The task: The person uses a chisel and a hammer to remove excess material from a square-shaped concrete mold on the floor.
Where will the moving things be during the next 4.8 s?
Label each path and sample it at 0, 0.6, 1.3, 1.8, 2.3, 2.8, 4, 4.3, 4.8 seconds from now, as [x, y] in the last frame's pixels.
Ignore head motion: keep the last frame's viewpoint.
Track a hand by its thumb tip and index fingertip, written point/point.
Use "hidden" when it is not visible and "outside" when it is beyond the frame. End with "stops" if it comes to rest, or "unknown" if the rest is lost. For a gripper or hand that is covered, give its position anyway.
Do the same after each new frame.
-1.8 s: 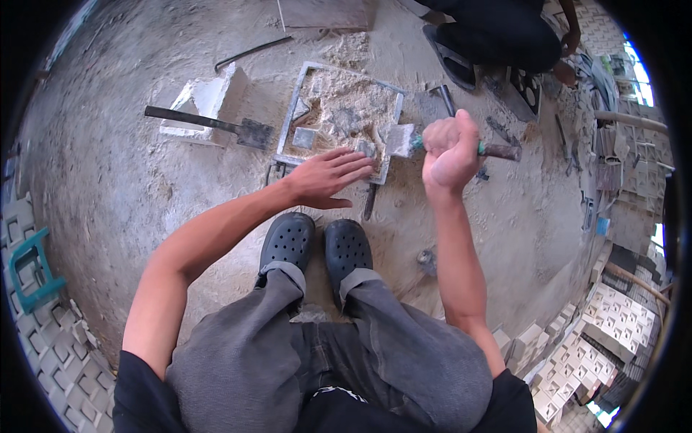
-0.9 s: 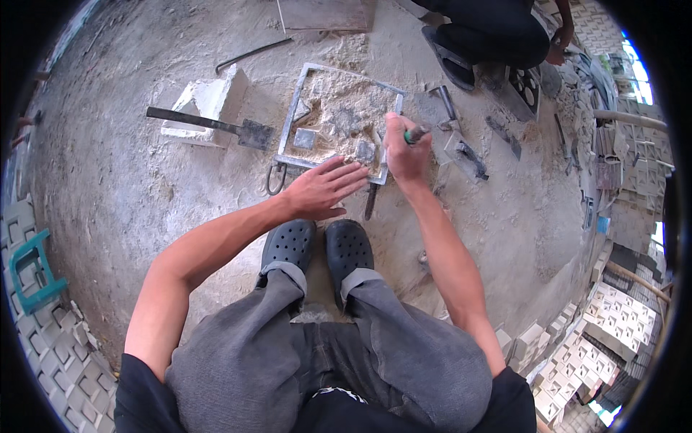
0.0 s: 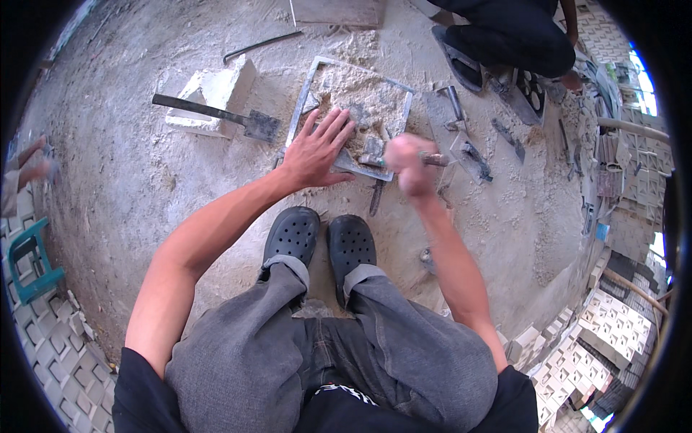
metal tamping chisel with green-wrapped handle: [404, 160] [414, 153] [409, 147] [394, 145] [393, 135] [376, 135] [374, 112] [408, 110] [439, 119]
right hand: [410, 137]/[413, 164] [397, 134]/[395, 158] [390, 127]/[397, 152] [393, 115]/[386, 143] [383, 112]/[377, 135] [362, 115]/[360, 135] [357, 95]/[357, 120] [381, 88]/[380, 116] [431, 86]/[422, 118]

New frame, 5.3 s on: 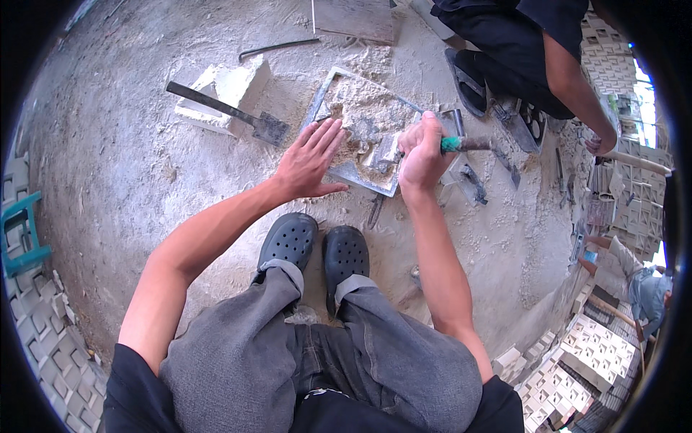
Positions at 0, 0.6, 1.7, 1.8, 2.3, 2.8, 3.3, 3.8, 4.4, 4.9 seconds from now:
metal tamping chisel with green-wrapped handle: [435, 145] [411, 149] [367, 121] [380, 115] [398, 123] [381, 142] [419, 133] [395, 133] [378, 114] [393, 140]
left hand: [347, 190]/[341, 129] [363, 191]/[371, 142] [331, 186]/[321, 131] [332, 183]/[318, 127] [334, 181]/[321, 120] unknown
right hand: [425, 113]/[415, 143] [409, 117]/[410, 145] [352, 99]/[351, 125] [363, 92]/[361, 121] [382, 95]/[373, 119] [371, 111]/[359, 133] [404, 107]/[401, 140] [368, 118]/[376, 145] [360, 98]/[365, 124] [374, 121]/[372, 144]

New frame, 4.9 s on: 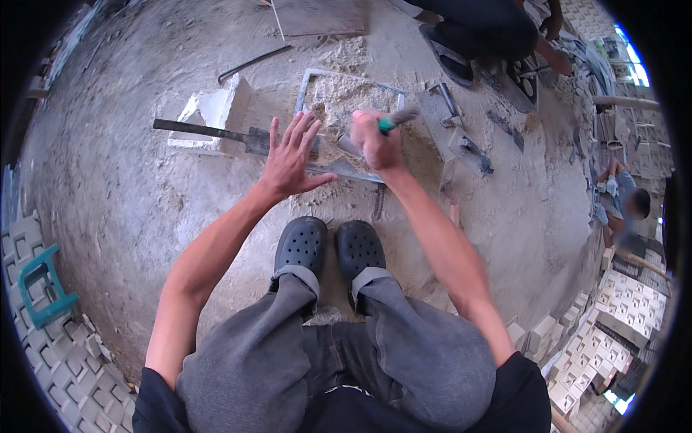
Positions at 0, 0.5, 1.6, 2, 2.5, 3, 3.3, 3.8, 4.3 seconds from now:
metal tamping chisel with green-wrapped handle: [378, 129] [393, 140] [447, 114] [447, 104] [406, 124] [416, 102] [428, 84] [418, 85] [400, 94]
left hand: [336, 179]/[318, 120] [345, 172]/[320, 114] [377, 144]/[374, 90] [366, 163]/[369, 106] [364, 155]/[357, 97] [365, 148]/[350, 89] unknown
right hand: [355, 114]/[359, 137] [380, 115]/[385, 143] [451, 84]/[443, 118] [429, 76]/[430, 111] [390, 101]/[397, 129] [408, 74]/[413, 105] [404, 59]/[410, 93] [388, 68]/[398, 97] [381, 77]/[392, 103]

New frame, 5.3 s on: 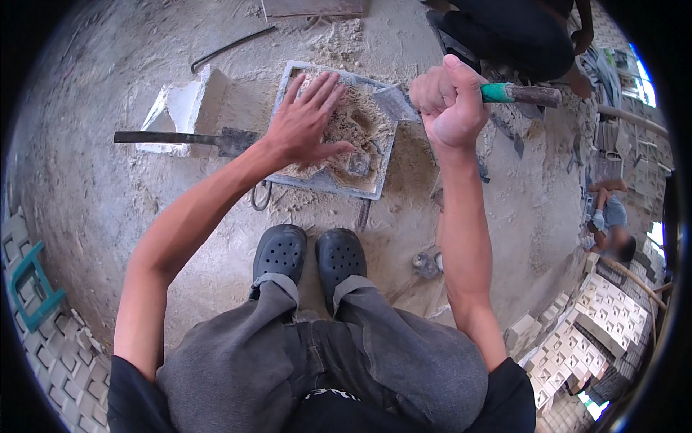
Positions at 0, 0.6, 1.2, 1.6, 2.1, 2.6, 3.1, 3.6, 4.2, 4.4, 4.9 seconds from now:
metal tamping chisel with green-wrapped handle: [465, 96] [405, 93] [447, 83] [404, 89] [449, 97] [466, 107] [433, 110] [401, 115] [428, 115] [408, 146] [393, 141]
right hand: [448, 58]/[449, 105] [372, 84]/[394, 111] [425, 44]/[428, 89] [379, 63]/[389, 100] [432, 60]/[429, 100] [455, 71]/[449, 111] [412, 80]/[414, 120] [384, 87]/[388, 121] [412, 85]/[402, 119] [403, 106]/[397, 140] [380, 109]/[383, 141]

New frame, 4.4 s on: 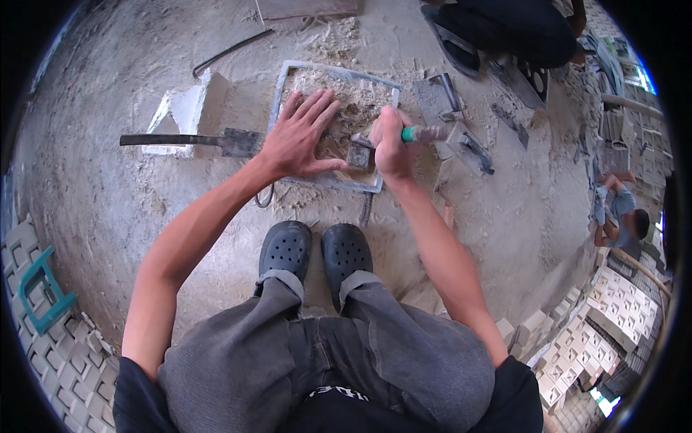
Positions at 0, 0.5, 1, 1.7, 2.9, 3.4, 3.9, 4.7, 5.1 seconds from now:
metal tamping chisel with green-wrapped handle: [398, 135] [383, 133] [364, 78] [390, 53] [374, 80] [461, 97] [373, 56] [376, 45] [353, 57]
left hand: [342, 166]/[333, 99] [340, 148]/[312, 80] [327, 142]/[309, 78] unknown
right hand: [389, 97]/[387, 131] [369, 102]/[374, 133] [354, 45]/[349, 77] [360, 26]/[366, 63] [361, 54]/[371, 85] [469, 63]/[460, 89] [358, 24]/[356, 53] [356, 19]/[350, 50] [330, 31]/[351, 60]

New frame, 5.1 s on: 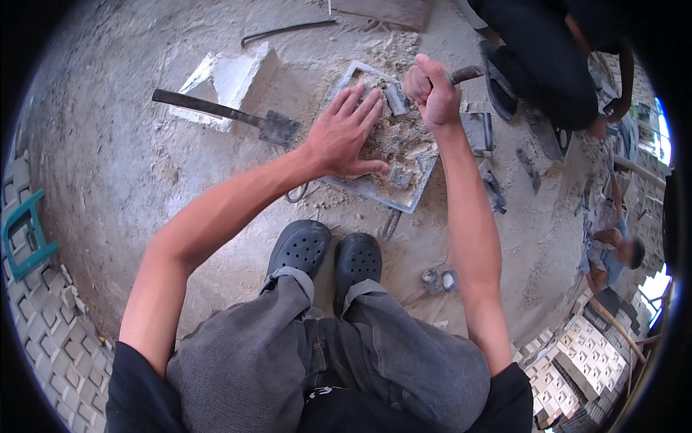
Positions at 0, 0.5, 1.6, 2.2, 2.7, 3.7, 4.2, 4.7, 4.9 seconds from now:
metal tamping chisel with green-wrapped handle: [432, 84] [425, 87] [438, 78] [394, 92] [418, 73] [447, 67] [393, 59] [379, 58] [413, 59]
left hand: [384, 163]/[375, 93] [372, 151]/[348, 87] [369, 172]/[365, 109] [355, 149]/[325, 83] [354, 164]/[324, 84] [360, 154]/[321, 74] [368, 143]/[332, 63] [356, 142]/[321, 62] [358, 143]/[327, 64]
right hand: [420, 52]/[428, 87] [413, 54]/[415, 89] [430, 39]/[425, 76] [388, 65]/[396, 101] [402, 42]/[396, 81] [440, 31]/[426, 64] [393, 14]/[406, 50] [369, 23]/[382, 60] [394, 27]/[401, 65]

